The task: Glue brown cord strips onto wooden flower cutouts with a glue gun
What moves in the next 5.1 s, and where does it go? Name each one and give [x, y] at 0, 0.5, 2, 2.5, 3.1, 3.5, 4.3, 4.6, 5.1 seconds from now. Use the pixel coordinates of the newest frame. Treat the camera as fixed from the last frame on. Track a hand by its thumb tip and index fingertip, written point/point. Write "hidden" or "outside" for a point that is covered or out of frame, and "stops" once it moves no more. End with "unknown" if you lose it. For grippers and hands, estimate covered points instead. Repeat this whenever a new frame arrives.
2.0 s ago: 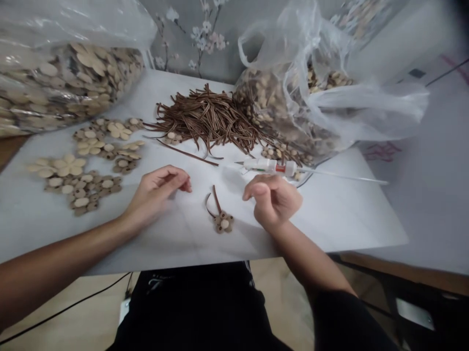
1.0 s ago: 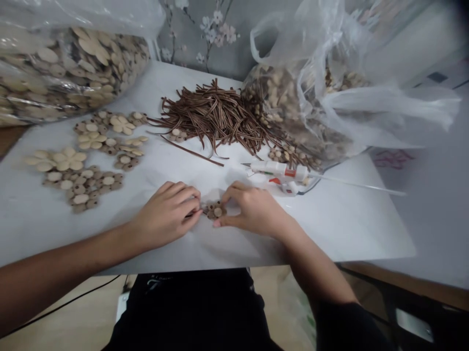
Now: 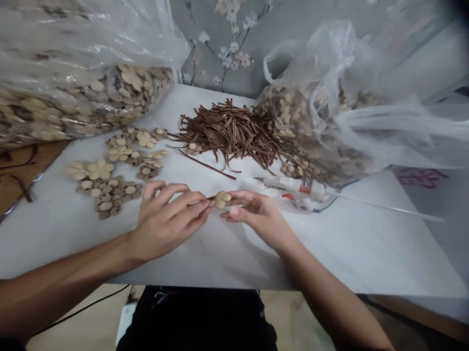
pale wooden flower cutout: [152, 159] [152, 159] [152, 159] [180, 175] [219, 197] stops
brown cord strip: [207, 166] [207, 166] [207, 166] [207, 166] [207, 166] [207, 166] [230, 145] [231, 136] [239, 139]
left hand: [204, 207]/[208, 206] [208, 207]/[210, 201] [208, 203]/[208, 206] [152, 163]/[156, 163] [214, 219]/[221, 206] [213, 159]/[210, 163] [242, 129]/[238, 136] [230, 134]/[233, 119] [237, 139]/[240, 149]
right hand: [225, 210]/[222, 196] [234, 200]/[230, 192] [318, 226]/[319, 226] [287, 224]/[307, 236] [293, 202]/[304, 197] [272, 226]/[278, 209] [235, 142]/[225, 166] [249, 124]/[241, 133] [255, 116]/[247, 119]

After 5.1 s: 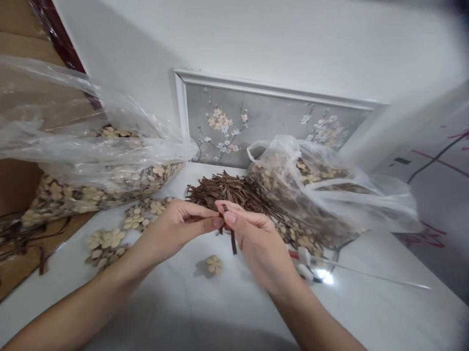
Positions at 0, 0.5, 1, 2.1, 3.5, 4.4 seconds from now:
brown cord strip: [226, 216] [228, 224] [230, 222] [228, 220] [225, 227] [193, 278]
left hand: [223, 220]/[226, 226] [229, 229]/[229, 232] [236, 237]/[233, 243] [236, 235]/[233, 243] [231, 228]/[227, 235] [204, 270]/[204, 278]
right hand: [228, 214]/[224, 214] [228, 205]/[222, 204] [230, 204]/[227, 200] [238, 199]/[237, 192] [233, 207]/[226, 209] [215, 277]/[202, 273]

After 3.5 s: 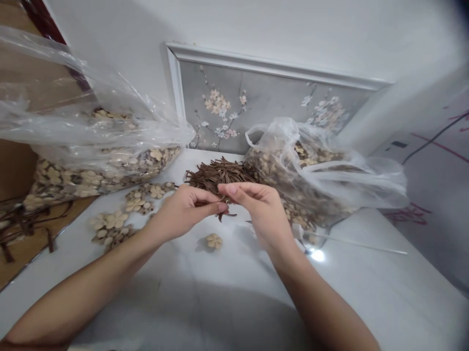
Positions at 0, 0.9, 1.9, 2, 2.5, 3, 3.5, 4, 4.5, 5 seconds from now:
brown cord strip: [224, 205] [194, 253] [201, 252] [201, 252] [201, 254] [201, 254] [201, 254] [201, 253] [199, 247] [201, 253]
white glue gun with red trigger: [297, 232] [297, 232] [265, 239] [257, 243] [255, 246] [257, 246] [256, 247] [256, 249] [260, 244] [257, 245]
left hand: [229, 205]/[226, 213] [205, 245]/[205, 252] [208, 244]/[205, 252] [208, 246]/[205, 255] [207, 245]/[206, 253] [206, 246]/[205, 253] [207, 245]/[206, 252] [206, 245]/[205, 251] [205, 238]/[201, 247] [207, 246]/[205, 251]
right hand: [231, 183]/[224, 186] [215, 251]/[203, 248] [255, 250]/[269, 261] [254, 252]/[264, 262] [254, 257]/[267, 264] stops

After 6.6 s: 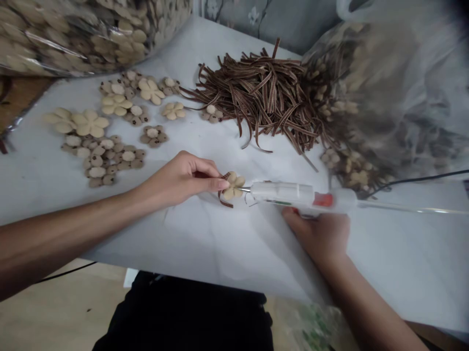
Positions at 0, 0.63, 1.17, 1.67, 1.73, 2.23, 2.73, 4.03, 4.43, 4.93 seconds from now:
pale wooden flower cutout: [233, 185] [232, 185] [231, 183] [230, 182] [230, 182] [227, 175] [230, 194] [237, 192] [230, 191] [228, 192]
brown cord strip: [219, 193] [219, 192] [218, 192] [217, 190] [217, 190] [213, 183] [215, 201] [211, 216] [208, 214] [206, 211]
white glue gun with red trigger: [304, 197] [305, 197] [305, 198] [307, 200] [307, 200] [325, 185] [328, 174] [332, 177] stops
left hand: [230, 184]/[226, 190] [230, 184]/[225, 189] [229, 183]/[224, 189] [228, 181]/[220, 187] [227, 181]/[220, 187] [224, 174]/[215, 180] [226, 191]/[219, 195] [220, 214]/[217, 220] [227, 208]/[213, 221] [226, 208]/[210, 216]
right hand: [286, 206]/[301, 224] [287, 206]/[303, 226] [287, 207]/[301, 220] [288, 207]/[302, 220] [288, 207]/[302, 220] [297, 194]/[313, 221] [299, 186]/[313, 194] [245, 186]/[245, 185] [237, 191]/[236, 180] [231, 197]/[232, 180]

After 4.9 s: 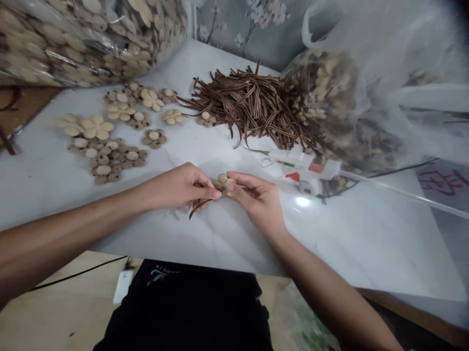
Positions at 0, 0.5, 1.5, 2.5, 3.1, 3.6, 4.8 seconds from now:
brown cord strip: [204, 201] [204, 200] [208, 203] [212, 203] [212, 203] [217, 199] [218, 200]
left hand: [222, 197]/[208, 206] [223, 199]/[210, 206] [219, 204]/[206, 211] [219, 196]/[211, 207] [221, 193]/[218, 198] [226, 189]/[228, 188] [225, 190]/[224, 186]

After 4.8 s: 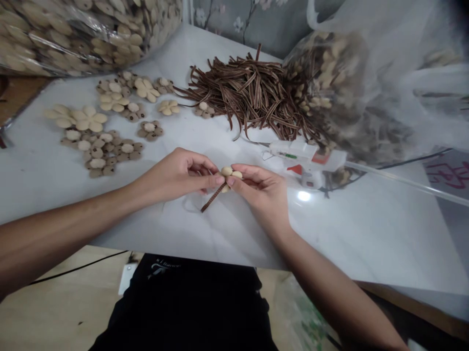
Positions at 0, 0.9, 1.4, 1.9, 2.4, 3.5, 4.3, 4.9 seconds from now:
pale wooden flower cutout: [229, 177] [231, 175] [230, 175] [263, 174] [240, 213] [259, 192] [240, 177] [248, 177]
brown cord strip: [216, 193] [215, 189] [214, 192] [252, 163] [240, 190] [237, 208] [236, 188] [234, 193]
left hand: [224, 183]/[223, 179] [224, 184]/[222, 163] [227, 183]/[225, 161] [217, 170]/[219, 147] [222, 178]/[224, 167] [255, 180]/[253, 179] [240, 184]/[239, 174] [238, 177]/[232, 182]
right hand: [226, 179]/[231, 168] [230, 178]/[237, 165] [229, 179]/[234, 165] [268, 191]/[268, 179] [251, 232]/[240, 215] [262, 207]/[251, 184] [239, 191]/[241, 165] [257, 181]/[250, 173]

